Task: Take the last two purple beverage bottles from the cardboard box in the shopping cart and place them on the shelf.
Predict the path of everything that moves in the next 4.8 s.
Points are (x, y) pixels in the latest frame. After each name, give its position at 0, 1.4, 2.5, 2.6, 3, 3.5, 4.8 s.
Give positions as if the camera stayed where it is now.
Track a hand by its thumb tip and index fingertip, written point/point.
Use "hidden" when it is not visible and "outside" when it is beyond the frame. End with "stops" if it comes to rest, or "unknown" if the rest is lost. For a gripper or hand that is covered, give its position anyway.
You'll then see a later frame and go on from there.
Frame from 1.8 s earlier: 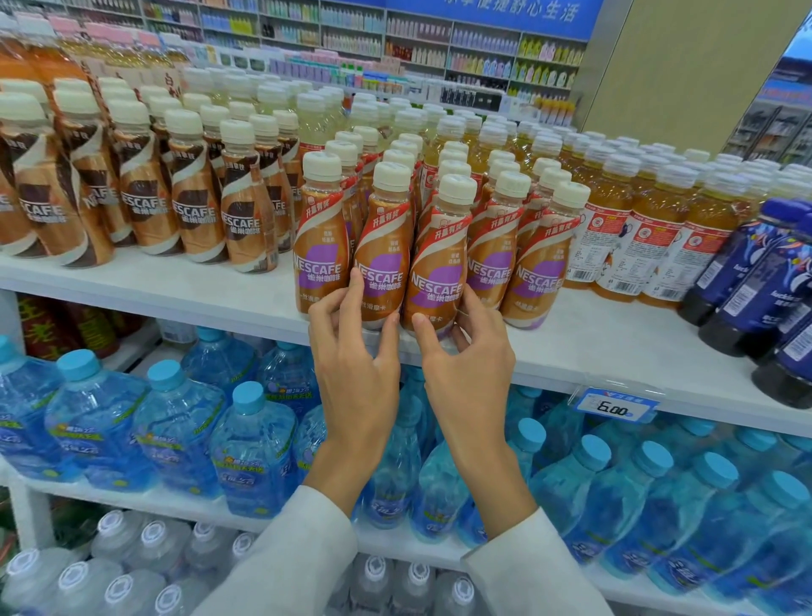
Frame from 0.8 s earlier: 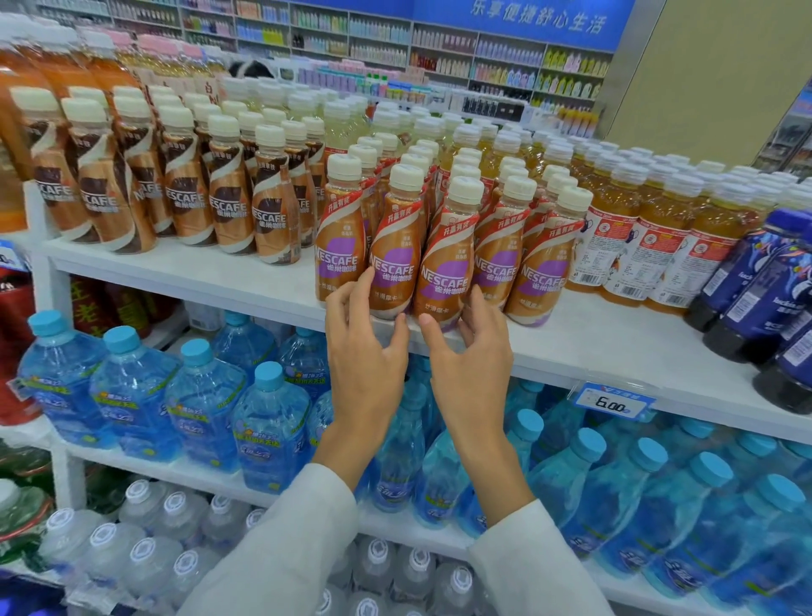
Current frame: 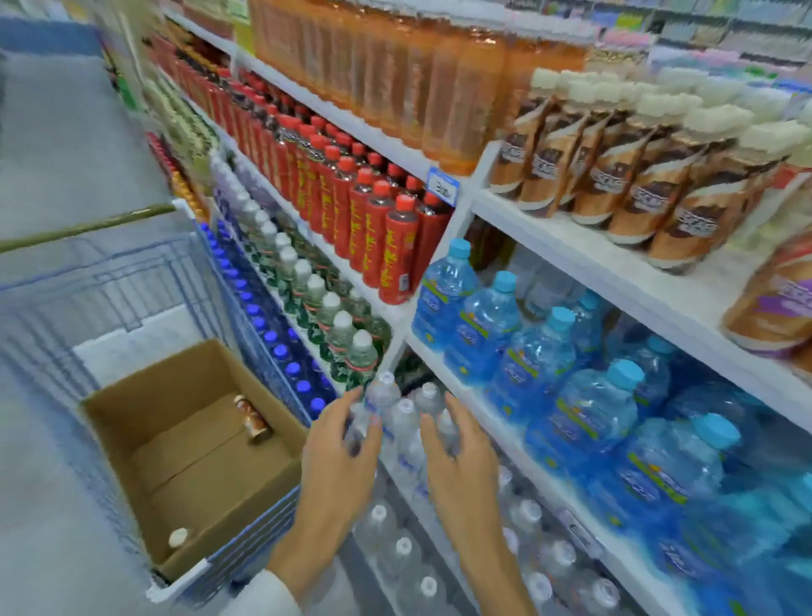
purple-label Nescafe coffee bottle: (252, 419) (252, 419) (234, 447) (231, 455) (248, 447) (255, 445) (303, 395)
purple-label Nescafe coffee bottle: (180, 541) (180, 541) (180, 541) (180, 541) (180, 541) (211, 508) (238, 383)
left hand: (376, 415)/(363, 386) (137, 451)/(137, 447) (170, 499)/(181, 485) (175, 521)/(194, 500) (169, 542)/(206, 540) (226, 502)/(231, 505) (254, 376)/(261, 388)
right hand: (425, 413)/(440, 385) (219, 404)/(229, 408) (219, 452)/(239, 451) (214, 455)/(235, 456) (229, 448)/(246, 449) (238, 445)/(253, 448) (275, 397)/(290, 393)

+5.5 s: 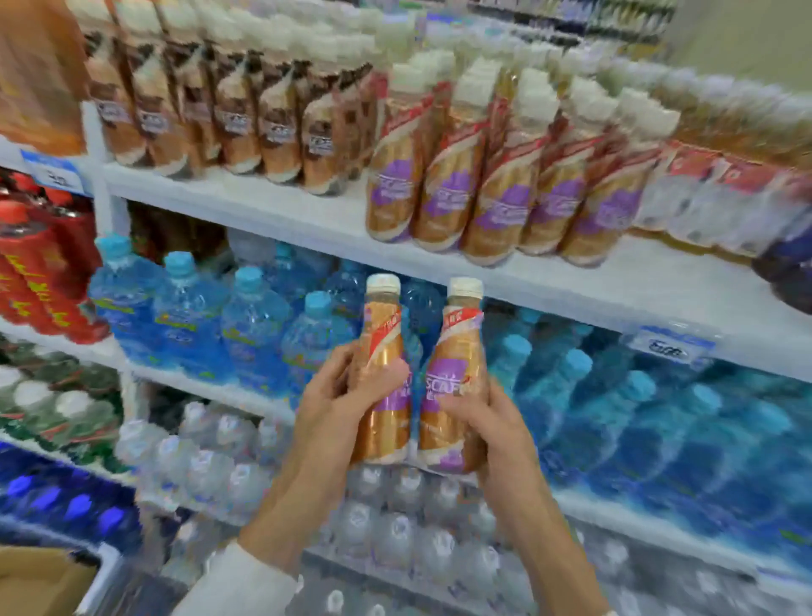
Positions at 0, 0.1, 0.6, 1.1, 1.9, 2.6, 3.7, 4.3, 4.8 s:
purple-label Nescafe coffee bottle: (454, 380) (535, 352) (661, 219) (664, 222) (664, 223) (658, 222) (623, 212) (618, 212) (617, 212)
purple-label Nescafe coffee bottle: (382, 373) (470, 342) (608, 211) (615, 213) (611, 209) (603, 208) (571, 197) stops
left hand: (415, 375)/(402, 348) (495, 351)/(473, 322) (635, 238)/(579, 181) (628, 263)/(571, 198) (607, 272)/(563, 223) (591, 269)/(552, 226) (558, 267)/(529, 227) stops
right hand: (440, 412)/(443, 383) (517, 389)/(519, 363) (626, 250)/(648, 224) (612, 266)/(654, 230) (622, 273)/(661, 235) (627, 269)/(665, 238) (591, 259)/(629, 228) (586, 261)/(632, 231) (585, 261)/(635, 233)

